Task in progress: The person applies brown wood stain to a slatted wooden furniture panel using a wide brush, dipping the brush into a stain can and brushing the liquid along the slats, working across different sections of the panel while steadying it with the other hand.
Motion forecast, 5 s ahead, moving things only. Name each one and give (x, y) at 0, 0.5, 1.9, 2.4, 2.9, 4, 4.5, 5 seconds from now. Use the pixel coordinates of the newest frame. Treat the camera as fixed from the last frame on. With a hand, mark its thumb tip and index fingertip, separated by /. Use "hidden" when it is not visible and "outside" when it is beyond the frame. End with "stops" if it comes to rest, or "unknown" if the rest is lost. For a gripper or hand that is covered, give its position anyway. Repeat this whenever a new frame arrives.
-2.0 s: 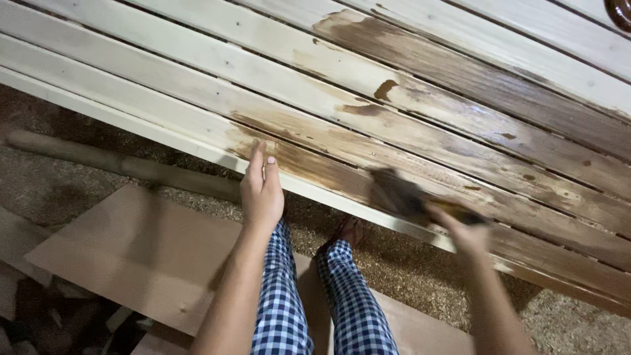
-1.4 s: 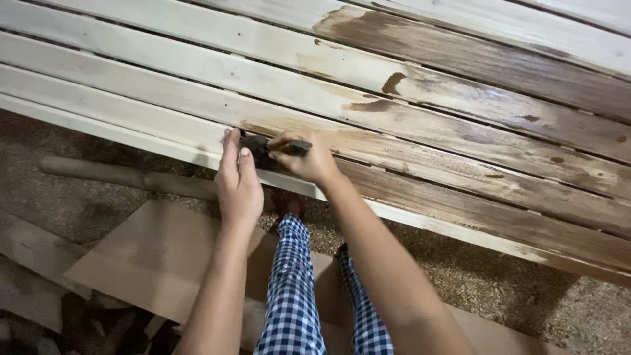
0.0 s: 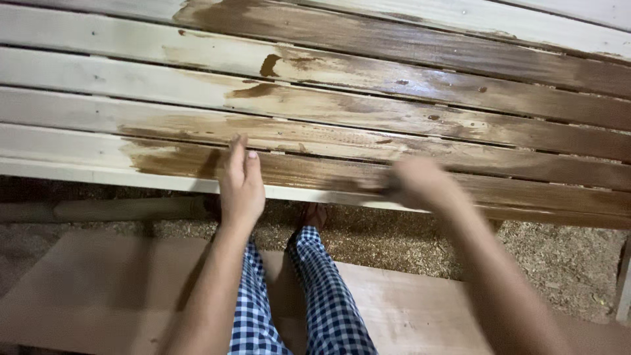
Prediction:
wide stain-covered paintbrush with yellow and black handle: (396, 184) (280, 156) outside outside outside (350, 157) (404, 177) (460, 184)
left hand: (251, 154)/(242, 138) (209, 153)/(199, 134) outside (115, 20)/outside (127, 49)/(110, 24) (232, 138)/(223, 118) (256, 124)/(249, 101) (305, 149)/(300, 126)
right hand: (388, 195)/(400, 197) (278, 161)/(273, 155) outside outside outside (407, 162)/(372, 159) (434, 177)/(422, 176) (444, 190)/(447, 187)

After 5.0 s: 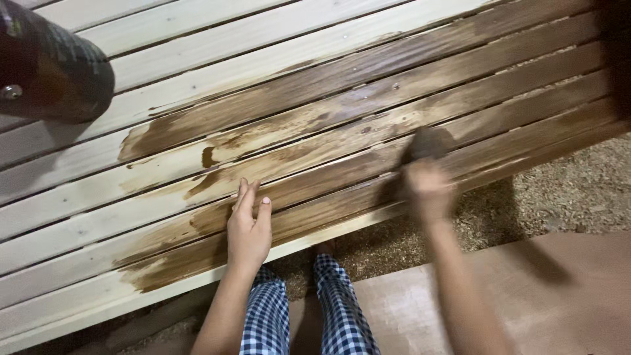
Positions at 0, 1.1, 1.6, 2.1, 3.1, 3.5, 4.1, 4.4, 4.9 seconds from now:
wide stain-covered paintbrush with yellow and black handle: (426, 160) (549, 129) (355, 183) (565, 112) (203, 207) (446, 125) (494, 127) (401, 146) (181, 179)
left hand: (265, 200)/(255, 182) (321, 170)/(310, 151) (314, 155)/(301, 137) (302, 161)/(291, 143) (169, 197)/(154, 177) (251, 180)/(235, 161) (274, 173)/(260, 154) (227, 189)/(214, 174) (139, 237)/(128, 226)
right hand: (415, 171)/(417, 168) (548, 131)/(555, 128) (352, 188)/(350, 190) (548, 118)/(557, 113) (218, 227)/(212, 211) (451, 126)/(460, 122) (500, 130)/(514, 131) (415, 152)/(422, 149) (194, 174)/(200, 164)

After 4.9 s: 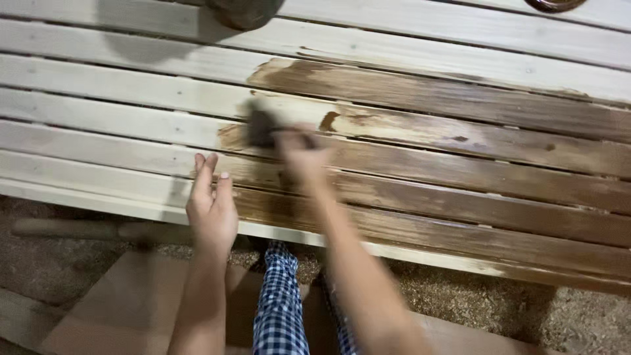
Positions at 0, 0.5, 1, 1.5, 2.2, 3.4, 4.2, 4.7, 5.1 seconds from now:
wide stain-covered paintbrush with yellow and black handle: (276, 135) (342, 125) (409, 138) (237, 146) (383, 196) outside outside (251, 173) (444, 215)
left hand: (226, 176)/(217, 158) (225, 170)/(217, 151) (197, 147)/(191, 129) (155, 161)/(151, 143) (166, 162)/(162, 145) (158, 78)/(149, 50) (169, 114)/(163, 91) (139, 150)/(132, 130) (159, 167)/(153, 148)
right hand: (291, 137)/(299, 129) (347, 127)/(363, 122) (412, 141)/(429, 138) (249, 157)/(266, 149) (388, 191)/(420, 199) outside outside (260, 177)/(322, 171) (449, 216)/(475, 217)

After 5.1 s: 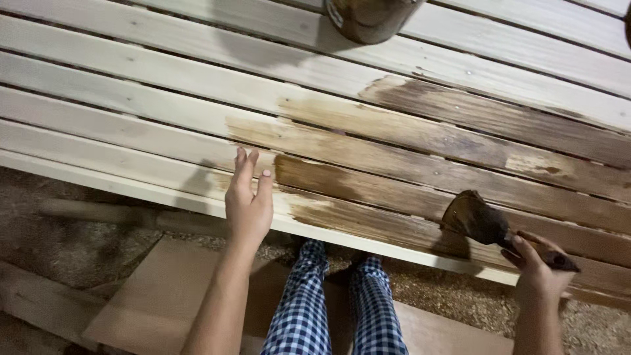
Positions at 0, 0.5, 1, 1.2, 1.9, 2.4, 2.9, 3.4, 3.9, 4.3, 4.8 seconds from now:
wide stain-covered paintbrush with yellow and black handle: (503, 233) (323, 171) (407, 177) (515, 206) (397, 163) (558, 237) (281, 217) (575, 285) (376, 211) (537, 258) (324, 207)
left hand: (266, 172)/(255, 151) (274, 179)/(263, 158) (286, 179)/(272, 157) (275, 178)/(265, 158) (254, 167)/(245, 148) (295, 164)/(288, 142) (288, 163)/(282, 140) (337, 194)/(326, 171) (337, 213)/(323, 190) (381, 246)/(360, 202) (319, 234)/(281, 220)
right hand: (512, 235)/(532, 237) (335, 170)/(360, 161) (417, 191)/(412, 177) (519, 218)/(517, 205) (408, 171)/(420, 162) (556, 241)/(559, 238) (277, 220)/(278, 211) (580, 290)/(582, 285) (384, 216)/(386, 200) (541, 259)/(539, 251) (335, 210)/(334, 200)

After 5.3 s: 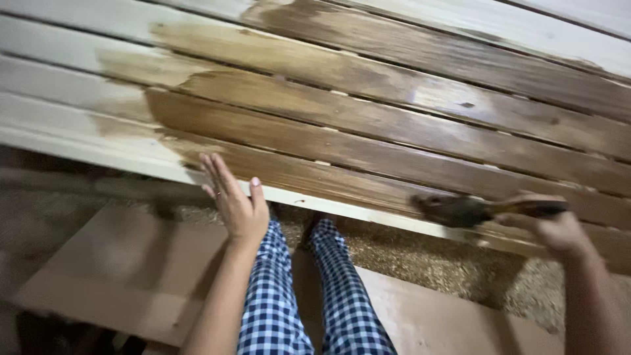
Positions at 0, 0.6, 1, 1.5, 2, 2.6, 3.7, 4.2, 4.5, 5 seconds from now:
wide stain-covered paintbrush with yellow and black handle: (485, 210) (469, 217) (258, 177) (564, 244) (466, 216) (309, 158) (348, 112) outside outside (393, 34)
left hand: (253, 178)/(212, 156) (253, 167)/(211, 141) (194, 145)/(149, 128) (292, 160)/(257, 127) (306, 165)/(275, 130) (184, 156)/(145, 134) (110, 87)/(72, 57) outside (124, 2)/outside (143, 16)/outside
right hand: (502, 216)/(499, 213) (453, 219)/(455, 215) (271, 192)/(270, 186) (564, 256)/(569, 249) (460, 222)/(458, 218) (313, 159)/(316, 150) (364, 115)/(379, 111) outside outside (410, 33)/(414, 31)

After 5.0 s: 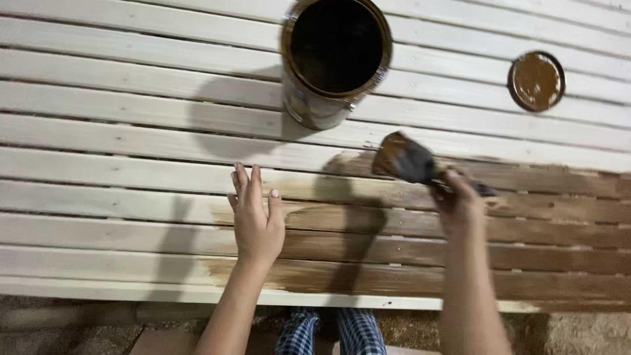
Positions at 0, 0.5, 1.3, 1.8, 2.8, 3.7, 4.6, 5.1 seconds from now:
wide stain-covered paintbrush with yellow and black handle: (429, 171) (526, 199) (376, 207) (455, 221) (445, 233) (579, 222) (579, 261) (553, 265)
left hand: (274, 191)/(255, 165) (321, 203)/(303, 180) (342, 186)/(322, 165) (363, 198)/(344, 176) (403, 197)/(384, 174) (413, 212)/(395, 190) (392, 201)/(372, 179) (484, 257)/(472, 229)
right hand: (443, 171)/(443, 167) (533, 197)/(554, 202) (382, 213)/(386, 206) (445, 231)/(455, 224) (436, 248)/(435, 240) (576, 225)/(571, 221) (593, 263)/(602, 267) (555, 267)/(554, 266)

